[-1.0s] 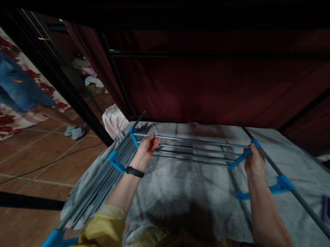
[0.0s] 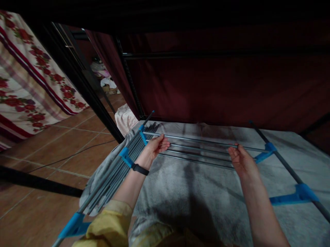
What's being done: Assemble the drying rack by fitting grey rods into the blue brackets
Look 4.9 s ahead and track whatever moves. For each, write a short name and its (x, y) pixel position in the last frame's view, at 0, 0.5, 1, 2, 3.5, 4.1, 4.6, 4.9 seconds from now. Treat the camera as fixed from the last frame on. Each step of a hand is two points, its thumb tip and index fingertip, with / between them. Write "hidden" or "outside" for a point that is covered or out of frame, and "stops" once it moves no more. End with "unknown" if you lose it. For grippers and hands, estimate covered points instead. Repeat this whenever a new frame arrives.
left hand: (167, 136)/(167, 140) (148, 117)/(146, 119) (149, 127)/(148, 129) (151, 133)/(149, 130) (148, 133)/(149, 130) (150, 133)/(150, 127) (144, 122)/(149, 128) (146, 122)/(149, 129)
right hand: (238, 143)/(238, 146) (239, 144)/(238, 146) (240, 145)/(241, 151) (236, 147)/(239, 150) (263, 150)/(274, 150) (263, 150)/(273, 148) stops

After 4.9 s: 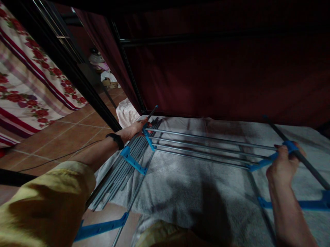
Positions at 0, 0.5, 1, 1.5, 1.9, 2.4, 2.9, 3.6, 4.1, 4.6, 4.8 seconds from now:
grey metal rod: (206, 138) (206, 137) (209, 138) (208, 138) (208, 136) (208, 136) (208, 137) (206, 137) (203, 135) (199, 134) (199, 134)
drying rack frame with blue brackets: (203, 151) (202, 151) (205, 153) (200, 152) (199, 151) (199, 151) (198, 151) (200, 152) (200, 147) stops
left hand: (147, 118)/(151, 126) (154, 125)/(151, 124) (151, 119)/(152, 126) (153, 123)/(152, 125) (151, 118)/(153, 125) (150, 118)/(153, 126) (151, 118)/(153, 127) (156, 126)/(154, 127) (154, 120)/(153, 114) (207, 141)/(206, 140) (207, 140)/(203, 141)
right hand: (279, 147)/(290, 145) (279, 150)/(291, 146) (264, 158)/(277, 154) (198, 146)/(196, 137) (195, 140)/(193, 135) (194, 140)/(193, 135) (192, 140)/(194, 139) (192, 141)/(190, 134) (268, 171)/(287, 166) (278, 152)/(283, 142) (277, 152)/(282, 143)

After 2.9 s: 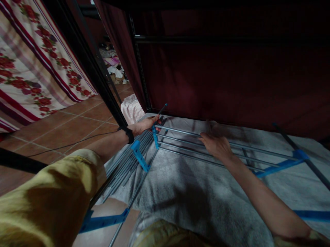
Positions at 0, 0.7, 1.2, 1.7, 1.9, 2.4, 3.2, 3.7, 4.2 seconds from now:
grey metal rod: (214, 139) (213, 138) (209, 136) (207, 135) (207, 135) (207, 136) (214, 138) (212, 138) (214, 123)
drying rack frame with blue brackets: (205, 152) (205, 151) (202, 147) (200, 145) (198, 146) (199, 146) (206, 149) (205, 149) (203, 149)
left hand: (161, 114)/(161, 123) (166, 122)/(162, 123) (163, 117)/(161, 111) (216, 142)/(214, 141) (216, 140)/(211, 141) (219, 142)/(212, 142) (156, 118)/(155, 123) (158, 119)/(156, 124) (147, 141)/(144, 137)
right hand: (200, 140)/(201, 139) (201, 141)/(199, 133) (275, 177)/(295, 174) (287, 159)/(292, 149) (285, 158)/(290, 150) (290, 158)/(290, 149) (223, 145)/(221, 141) (223, 143)/(219, 140) (266, 189)/(279, 182)

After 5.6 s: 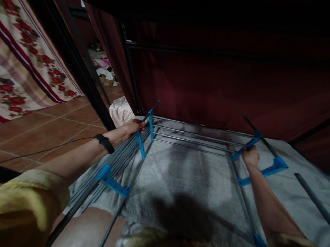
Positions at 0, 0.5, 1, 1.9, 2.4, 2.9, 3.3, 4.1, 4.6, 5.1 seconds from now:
grey metal rod: hidden hidden hidden hidden hidden hidden (89, 120) (158, 110) (177, 158) (188, 178)
right hand: (244, 149)/(247, 148) (243, 149)/(245, 148) (237, 154)/(241, 149) unknown

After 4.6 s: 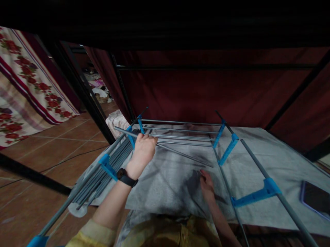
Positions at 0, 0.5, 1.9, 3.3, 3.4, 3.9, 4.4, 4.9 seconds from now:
grey metal rod: (161, 145) (176, 165) (172, 164) (174, 163) (173, 161) (166, 159) (164, 157) (154, 151)
left hand: (151, 144)/(155, 146) (155, 166)/(161, 165) (144, 166)/(148, 164) (142, 152)/(140, 151) (144, 151)/(141, 151) (151, 151)/(149, 150) (160, 153)/(159, 152) (165, 153)/(164, 152)
right hand: (201, 177)/(200, 172) (209, 172)/(206, 170) (218, 164)/(219, 166) (220, 176)/(221, 173) (219, 176)/(220, 173) (213, 176)/(214, 174) (209, 173)/(211, 174) (199, 171)/(200, 173)

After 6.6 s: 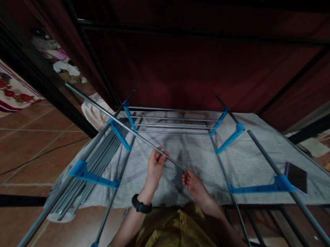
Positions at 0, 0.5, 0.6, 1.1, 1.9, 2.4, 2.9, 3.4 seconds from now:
grey metal rod: (138, 136) (142, 134) (143, 131) (152, 129) (174, 130) (172, 151) (170, 165) (172, 166)
left hand: (166, 155)/(162, 149) (169, 160)/(167, 154) (171, 161)/(168, 155) (173, 166)/(171, 159) (163, 169)/(164, 163) (146, 177)/(150, 171) (134, 187)/(144, 176) (134, 178)/(142, 170)
right hand: (188, 168)/(186, 175) (183, 174)/(181, 178) (181, 176)/(181, 178) (177, 180)/(179, 179) (183, 173)/(182, 172) (193, 161)/(193, 158) (198, 152)/(198, 151) (201, 163)/(202, 162)

